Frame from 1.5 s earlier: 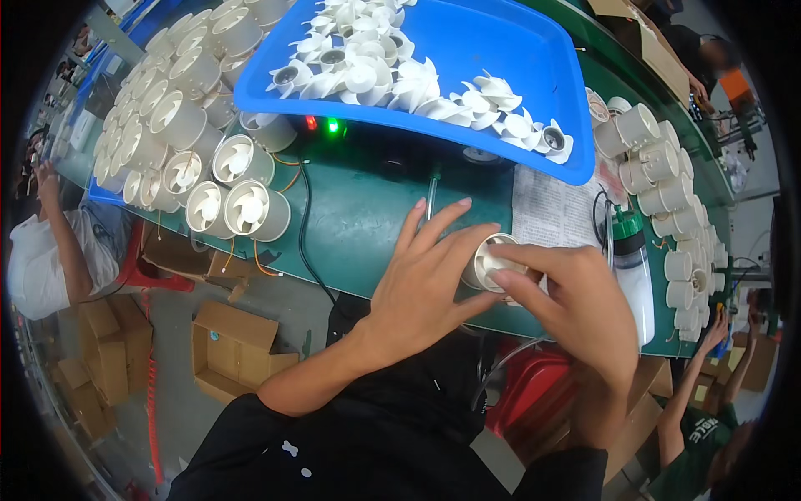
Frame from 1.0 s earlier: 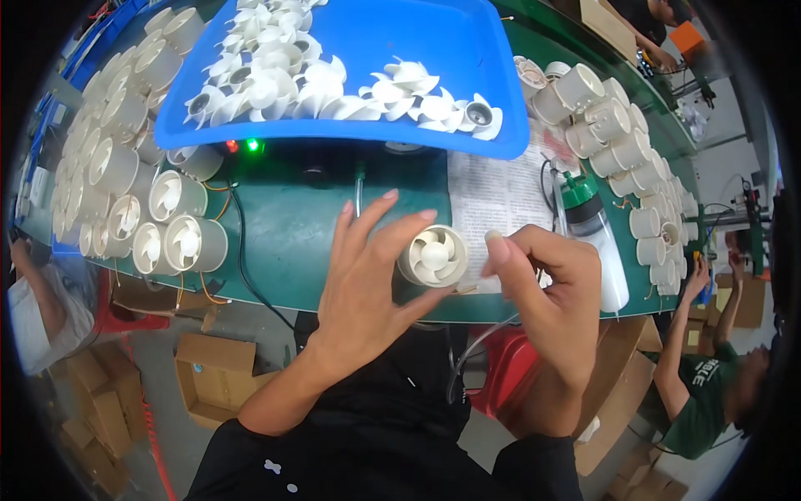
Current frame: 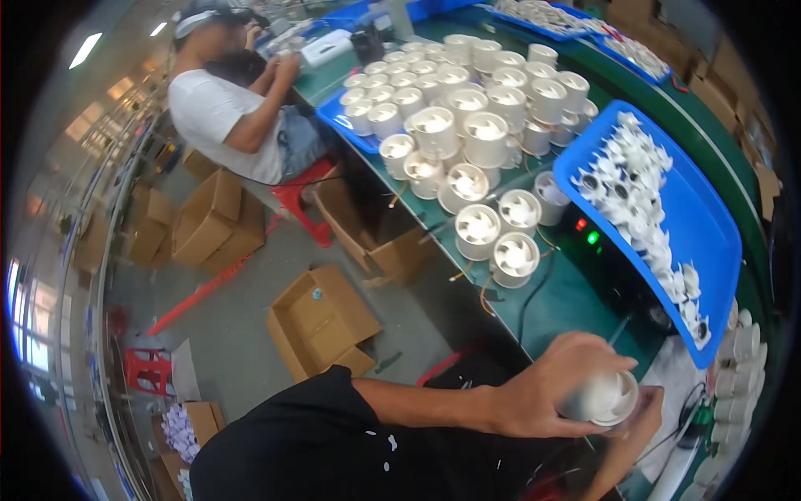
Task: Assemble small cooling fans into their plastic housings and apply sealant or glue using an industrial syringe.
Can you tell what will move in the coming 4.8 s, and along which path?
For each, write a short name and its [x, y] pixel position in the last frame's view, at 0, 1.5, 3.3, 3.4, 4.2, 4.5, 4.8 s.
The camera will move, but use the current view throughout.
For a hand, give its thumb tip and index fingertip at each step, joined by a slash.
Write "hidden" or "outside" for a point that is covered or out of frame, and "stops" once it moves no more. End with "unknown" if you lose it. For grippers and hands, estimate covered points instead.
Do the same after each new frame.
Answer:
left hand: [593, 424]/[625, 363] [408, 139]/[424, 126] [601, 395]/[603, 396] [601, 394]/[603, 395] [600, 396]/[605, 396] [606, 366]/[601, 371] [604, 364]/[601, 368]
right hand: [636, 389]/[637, 400] [617, 377]/[629, 380] unknown

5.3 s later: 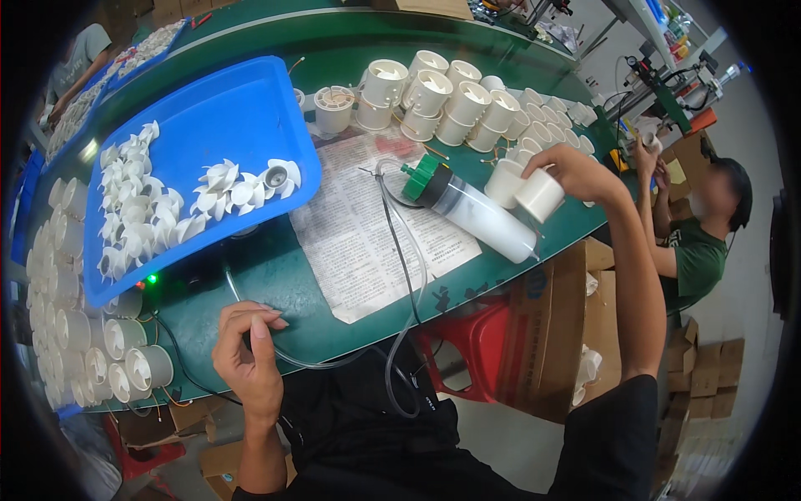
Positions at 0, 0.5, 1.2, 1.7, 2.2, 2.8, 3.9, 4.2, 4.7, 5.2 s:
glue syringe with green cap: [474, 210] [474, 210] [474, 210] [474, 210] [474, 210] [474, 210] [453, 198] [573, 190] [430, 233] [441, 224]
bunch of white fan housings: [526, 188] [544, 152] [551, 146] [310, 281] [299, 280] stops
white fan housing with motor: hidden hidden [507, 200] [507, 200] [507, 200] [551, 168] [349, 256] stops
white fan housing with motor: hidden hidden hidden [305, 330] [295, 312] stops
left hand: [261, 319]/[270, 318] [256, 320]/[267, 319] [277, 329]/[278, 324] [344, 357]/[244, 276] [327, 346]/[273, 285] [353, 320]/[340, 273] [320, 343]/[253, 284] [332, 336]/[251, 281] [353, 327]/[288, 274] unknown
right hand: [544, 191]/[525, 180] [555, 157]/[545, 137] [564, 161]/[556, 132] [330, 313]/[303, 284] [507, 190]/[513, 167] [553, 184]/[549, 140] [452, 215]/[458, 161] [590, 175]/[582, 132] [576, 127]/[467, 30] [594, 201]/[481, 110]

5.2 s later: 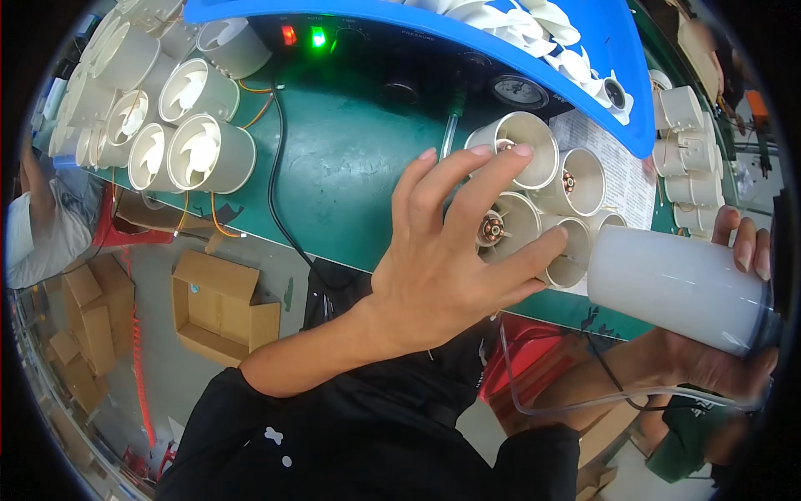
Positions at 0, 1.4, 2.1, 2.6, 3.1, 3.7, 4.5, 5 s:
glue syringe with green cap: [682, 288] [684, 287] [703, 284] [699, 277] [701, 282] [712, 264] [694, 225] [694, 226]
right hand: [753, 385]/[762, 260] [744, 402]/[772, 272] unknown

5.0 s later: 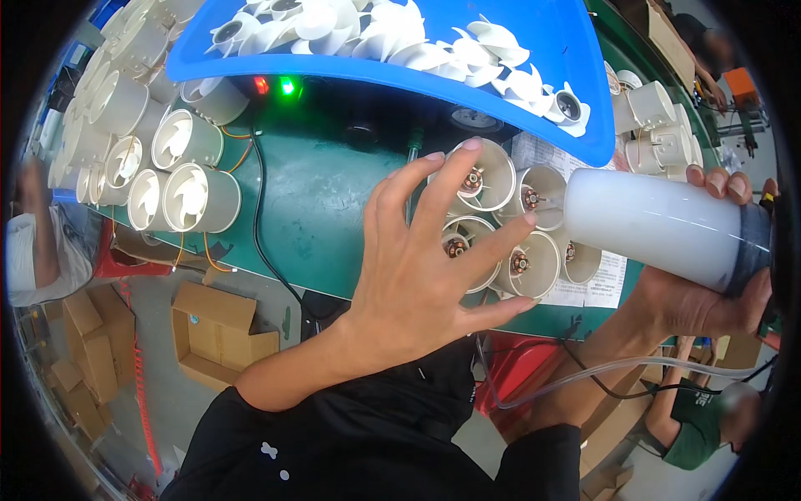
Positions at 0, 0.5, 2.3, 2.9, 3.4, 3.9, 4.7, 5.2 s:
glue syringe with green cap: [666, 225] [673, 241] [640, 206] [636, 206] [645, 206] [650, 283] [636, 264] [655, 282]

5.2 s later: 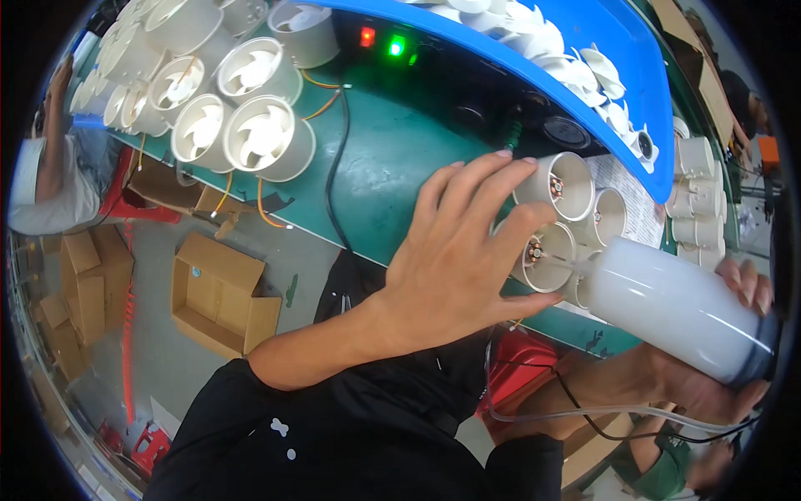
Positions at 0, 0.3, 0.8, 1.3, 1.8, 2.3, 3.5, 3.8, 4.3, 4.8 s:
glue syringe with green cap: [680, 311] [687, 327] [682, 322] [682, 321] [683, 319] [682, 315] [649, 292] [647, 319] stops
white fan housing with motor: [543, 256] [543, 256] [543, 256] [543, 256] [543, 256] [543, 256] [510, 259] [501, 230] [474, 207] [456, 183]
left hand: [534, 293]/[549, 216] [516, 308]/[576, 274] unknown
right hand: [740, 407]/[760, 304] [744, 400]/[756, 322] [740, 396]/[747, 311] [742, 395]/[746, 310] [748, 381]/[746, 299] [749, 380]/[749, 294] [630, 301]/[667, 273] [586, 332]/[621, 309] [548, 295]/[562, 295] [622, 97]/[622, 86]

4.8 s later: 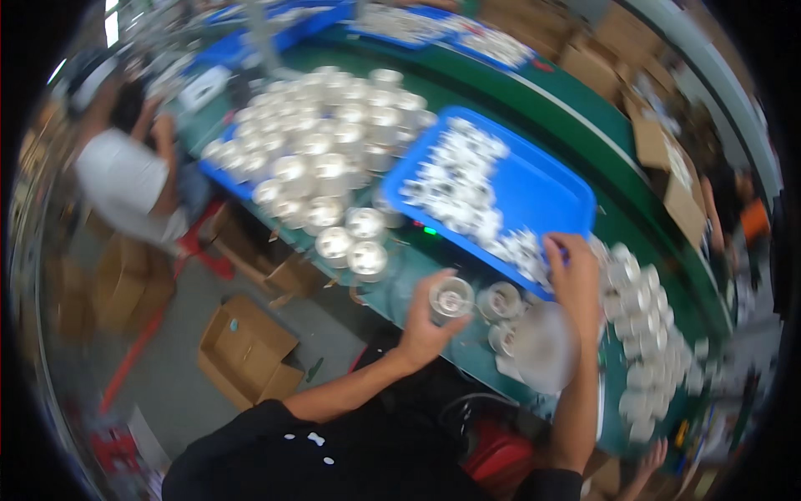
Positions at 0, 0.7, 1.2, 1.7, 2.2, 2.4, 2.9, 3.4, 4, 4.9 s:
white fan housing with motor: [451, 299] [472, 294] [467, 299] [471, 296] [432, 289] [434, 296] [447, 323] [460, 337] [470, 343] [464, 326]
white fan impeller: hidden hidden [535, 235] [536, 235] [547, 243] [554, 276] [522, 321] [467, 332] [476, 338] [465, 321]
left hand: [468, 316]/[446, 273] [485, 313]/[468, 270] [484, 316]/[467, 273] [488, 314]/[468, 272] [440, 290]/[434, 262] [445, 297]/[436, 265] [460, 341]/[457, 296] [462, 354]/[474, 307] [465, 359]/[481, 313] [462, 347]/[463, 295]
right hand: [548, 250]/[553, 242] [535, 245]/[551, 231] [543, 236]/[548, 234] [547, 237]/[552, 236] [553, 269]/[557, 265] [556, 304]/[561, 305] [529, 341]/[532, 346] [485, 335]/[491, 330] [486, 351]/[490, 345] [518, 355]/[517, 377]

